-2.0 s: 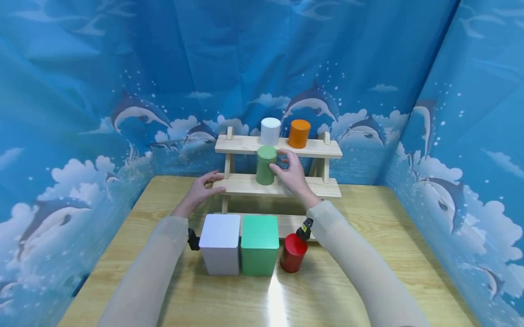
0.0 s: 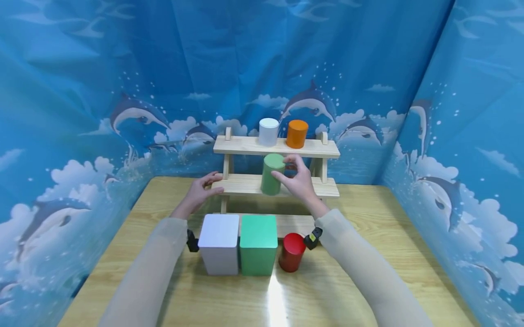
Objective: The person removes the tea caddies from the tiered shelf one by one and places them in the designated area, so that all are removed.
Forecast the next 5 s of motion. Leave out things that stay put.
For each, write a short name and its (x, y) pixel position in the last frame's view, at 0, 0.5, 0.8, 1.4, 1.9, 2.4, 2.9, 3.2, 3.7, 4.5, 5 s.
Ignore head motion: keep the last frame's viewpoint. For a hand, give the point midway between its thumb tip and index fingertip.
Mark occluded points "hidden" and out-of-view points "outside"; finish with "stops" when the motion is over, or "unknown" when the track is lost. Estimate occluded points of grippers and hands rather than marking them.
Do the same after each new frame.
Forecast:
light green cylindrical tea caddy: (273, 174) (277, 179) (282, 184) (296, 191) (308, 200) (320, 210) (325, 224) (325, 235) (320, 246) (319, 251) (319, 251)
right hand: (278, 166) (285, 172) (291, 176) (307, 185) (320, 196) (333, 207) (338, 222) (336, 233) (330, 246) (328, 253) (330, 251)

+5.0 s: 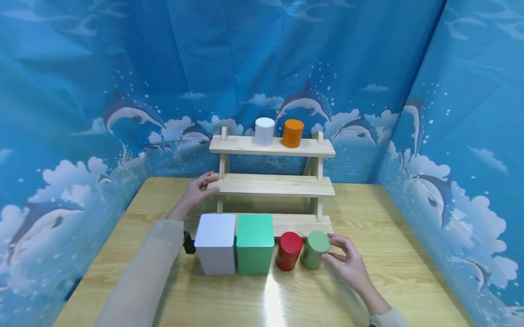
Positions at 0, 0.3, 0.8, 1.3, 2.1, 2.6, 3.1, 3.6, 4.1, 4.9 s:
right hand: (326, 249) (332, 246) (337, 235) (332, 222) (324, 206) (320, 190) (311, 181) (307, 174) (304, 163) (304, 140)

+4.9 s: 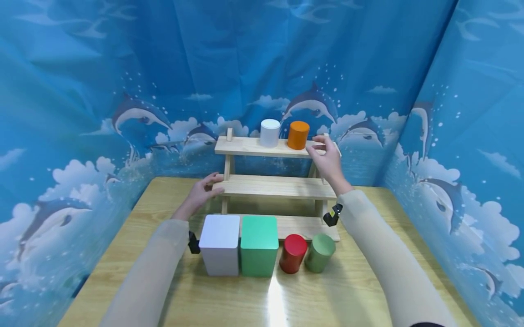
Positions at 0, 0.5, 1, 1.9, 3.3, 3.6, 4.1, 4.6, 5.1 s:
orange cylindrical tea caddy: (298, 135) (298, 135) (298, 135) (297, 138) (306, 161) (307, 166) (311, 177) (320, 190) (330, 203)
right hand: (309, 142) (306, 131) (300, 129) (299, 132) (311, 156) (313, 163) (318, 175) (328, 188) (339, 202)

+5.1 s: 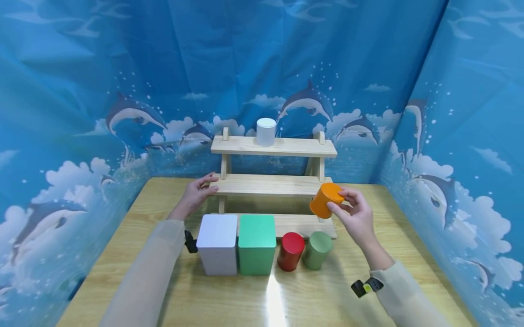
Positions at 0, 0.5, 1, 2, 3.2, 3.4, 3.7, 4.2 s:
orange cylindrical tea caddy: (326, 201) (340, 210) (350, 221) (350, 245) (342, 254) stops
right hand: (335, 200) (349, 212) (360, 223) (357, 248) (347, 258) (347, 257) (347, 257) (354, 249)

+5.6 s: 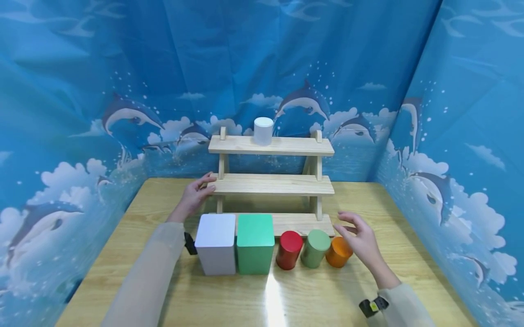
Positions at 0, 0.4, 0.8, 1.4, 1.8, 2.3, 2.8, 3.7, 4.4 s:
right hand: (337, 222) (328, 214) (324, 208) (316, 194) (308, 184) (298, 174) (291, 166) (280, 146) (272, 130)

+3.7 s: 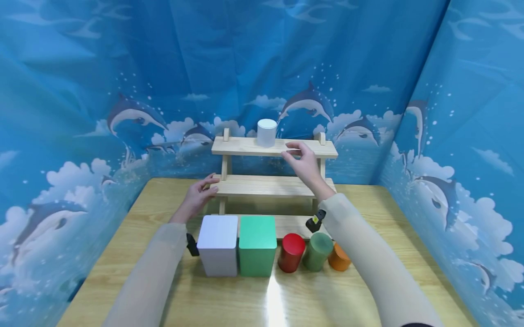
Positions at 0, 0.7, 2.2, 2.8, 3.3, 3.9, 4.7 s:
white cylindrical tea caddy: (267, 133) (267, 133) (266, 135) (268, 139) (273, 143) (272, 157) (285, 178)
right hand: (283, 148) (275, 131) (266, 130) (270, 132) (275, 136) (276, 148) (290, 171)

